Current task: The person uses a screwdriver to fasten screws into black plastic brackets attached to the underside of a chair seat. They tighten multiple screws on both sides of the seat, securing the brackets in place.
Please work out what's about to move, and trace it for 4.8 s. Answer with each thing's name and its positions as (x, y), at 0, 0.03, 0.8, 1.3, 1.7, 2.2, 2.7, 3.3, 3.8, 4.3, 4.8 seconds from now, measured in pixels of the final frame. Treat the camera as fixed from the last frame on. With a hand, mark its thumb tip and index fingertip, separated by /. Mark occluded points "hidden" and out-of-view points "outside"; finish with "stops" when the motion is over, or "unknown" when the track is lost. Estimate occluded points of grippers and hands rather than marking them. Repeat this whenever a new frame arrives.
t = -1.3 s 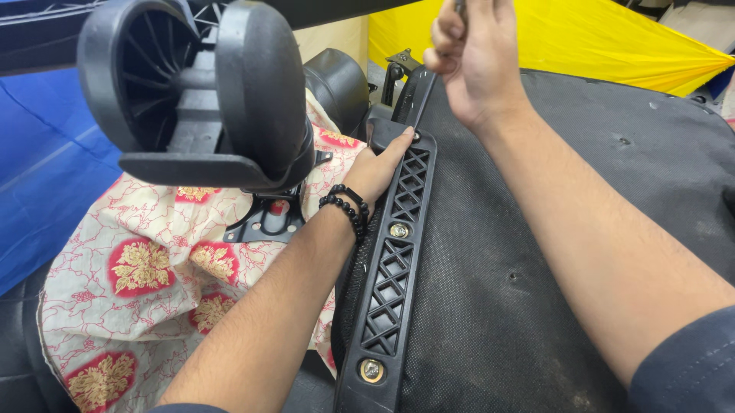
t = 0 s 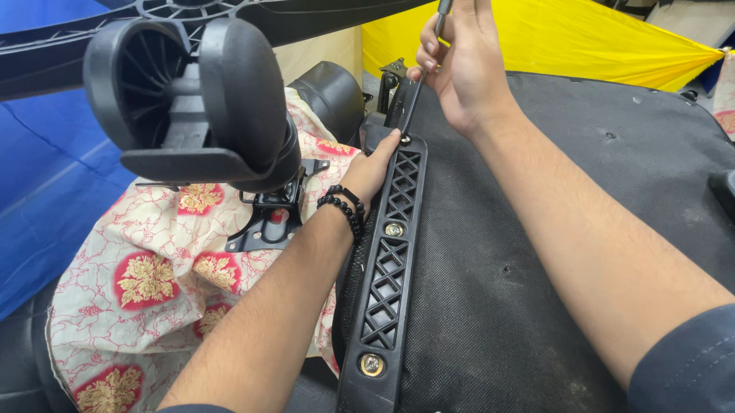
black-handled screwdriver: (434, 37) (432, 37) (434, 41) (466, 47) (521, 68) (703, 174) outside outside outside outside outside
left hand: (396, 134)/(401, 153) (396, 134)/(401, 153) (398, 132)/(403, 155) (402, 140)/(397, 168) (403, 142)/(398, 172) (389, 138)/(408, 169) (395, 151)/(370, 155) (588, 251)/(556, 199) outside (712, 340)/(691, 276) (534, 294)/(494, 225)
right hand: outside/(440, 5) outside outside outside outside outside outside outside outside outside (599, 279)/(628, 235)

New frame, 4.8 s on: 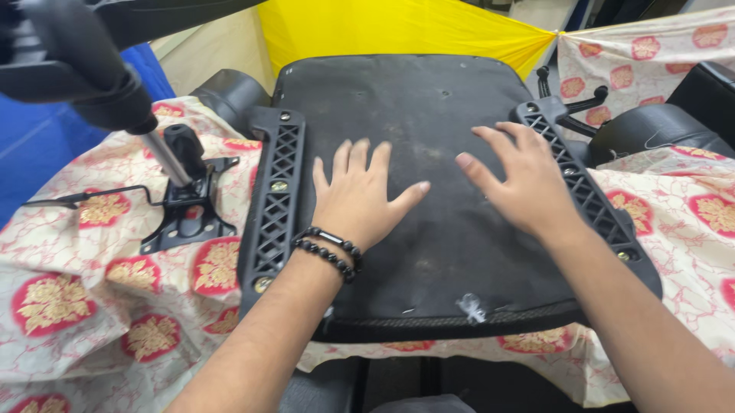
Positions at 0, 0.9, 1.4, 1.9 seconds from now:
left hand: (423, 188)/(384, 143) (409, 182)/(385, 135) (411, 184)/(386, 137) (374, 109)/(367, 101)
right hand: (467, 164)/(484, 128) (429, 167)/(438, 129) (432, 169)/(437, 131) (432, 172)/(441, 132)

